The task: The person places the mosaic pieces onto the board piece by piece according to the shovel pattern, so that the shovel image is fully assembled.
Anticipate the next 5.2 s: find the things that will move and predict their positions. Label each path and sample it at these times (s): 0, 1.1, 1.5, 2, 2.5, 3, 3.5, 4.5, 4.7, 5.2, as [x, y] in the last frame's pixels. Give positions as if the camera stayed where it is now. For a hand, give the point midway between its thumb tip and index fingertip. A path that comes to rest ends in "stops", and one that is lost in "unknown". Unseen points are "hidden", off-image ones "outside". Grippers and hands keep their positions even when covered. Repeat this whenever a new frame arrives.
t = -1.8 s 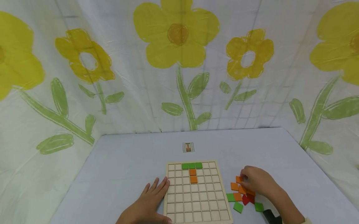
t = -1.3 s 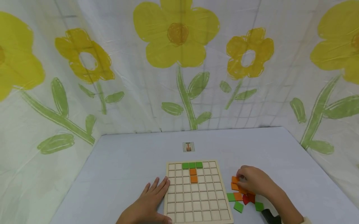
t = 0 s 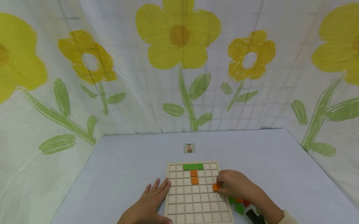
orange square tile: [216, 187] [196, 189] stops
orange square tile: [236, 187] [236, 187] [236, 187] [236, 187] [236, 187] [237, 187] [233, 187] [219, 192] [215, 194] [202, 198]
right hand: [215, 190] [198, 192] [196, 191] [202, 188] [229, 188] [236, 190] [232, 189] [218, 196] [214, 197] [201, 199]

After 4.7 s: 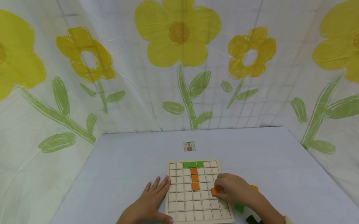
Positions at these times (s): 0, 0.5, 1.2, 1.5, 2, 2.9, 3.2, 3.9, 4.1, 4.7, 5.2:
wooden grid board: [198, 191] [198, 191] [198, 191] [198, 191] [198, 191] [198, 191] [198, 191] [198, 190] [198, 188] [197, 185] [194, 179]
orange square tile: [215, 192] [202, 195] [196, 199] [191, 202] [193, 201] [189, 195] [188, 195] [188, 195] [189, 192] [188, 189] [185, 183]
right hand: [214, 194] [201, 197] [194, 200] [193, 202] [192, 201] [189, 197] [188, 197] [188, 198] [188, 195] [188, 191] [184, 184]

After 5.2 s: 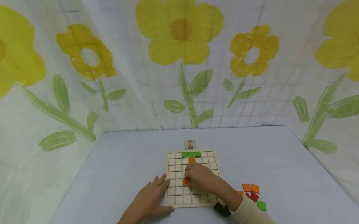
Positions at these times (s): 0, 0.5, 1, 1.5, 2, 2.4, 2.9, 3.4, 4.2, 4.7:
orange square tile: [255, 189] [255, 189] [254, 188] [254, 188] [253, 187] [251, 185] [247, 181] [237, 179] [219, 179] [208, 179]
right hand: [185, 183] [199, 195] [240, 188] [248, 190] [250, 189] [247, 188] [243, 183] [232, 182] [214, 182] [204, 181]

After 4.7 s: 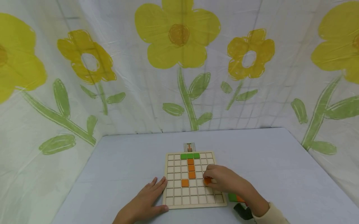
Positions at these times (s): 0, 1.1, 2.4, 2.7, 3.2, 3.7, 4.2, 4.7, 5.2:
orange square tile: [208, 181] [192, 182] stops
orange square tile: [246, 189] [246, 189] [245, 187] [247, 187] [243, 185] [238, 185] [229, 183] [222, 182] [216, 181]
right hand: [203, 184] [190, 185] [237, 189] [241, 191] [239, 188] [234, 187] [225, 185] [219, 183] [213, 183]

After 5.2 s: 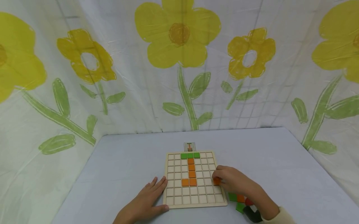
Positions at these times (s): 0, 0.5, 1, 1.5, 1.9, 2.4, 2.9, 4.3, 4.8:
orange square tile: [217, 181] [210, 181] [204, 182] [200, 182] stops
orange square tile: [241, 198] [241, 198] [241, 198] [241, 198] [241, 198] [241, 198] [239, 198] [231, 178] [230, 177]
green square tile: [233, 197] [233, 197] [233, 197] [233, 197] [233, 197] [233, 197] [231, 195] [225, 183] [225, 180]
green square tile: [240, 207] [240, 207] [240, 207] [240, 207] [240, 207] [240, 207] [240, 207] [232, 183] [232, 183]
red quarter-circle tile: hidden hidden hidden hidden hidden hidden [251, 200] hidden [237, 167]
right hand: [214, 183] [207, 183] [200, 184] [199, 187] [208, 196] [235, 197] [243, 203] [226, 182] [225, 181]

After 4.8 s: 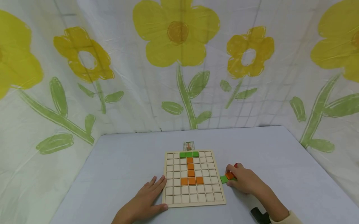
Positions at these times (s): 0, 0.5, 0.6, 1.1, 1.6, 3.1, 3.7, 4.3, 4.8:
orange square tile: [229, 176] [228, 175] [227, 175] [223, 176] [224, 181] [213, 182] [200, 185] [192, 188] [192, 189]
green square tile: [224, 179] [224, 182] [224, 182] [224, 182] [227, 188] hidden hidden [235, 186] [235, 186]
right hand: [224, 180] [223, 180] [222, 180] [220, 180] [223, 185] [209, 184] [195, 189] [189, 191] [190, 193]

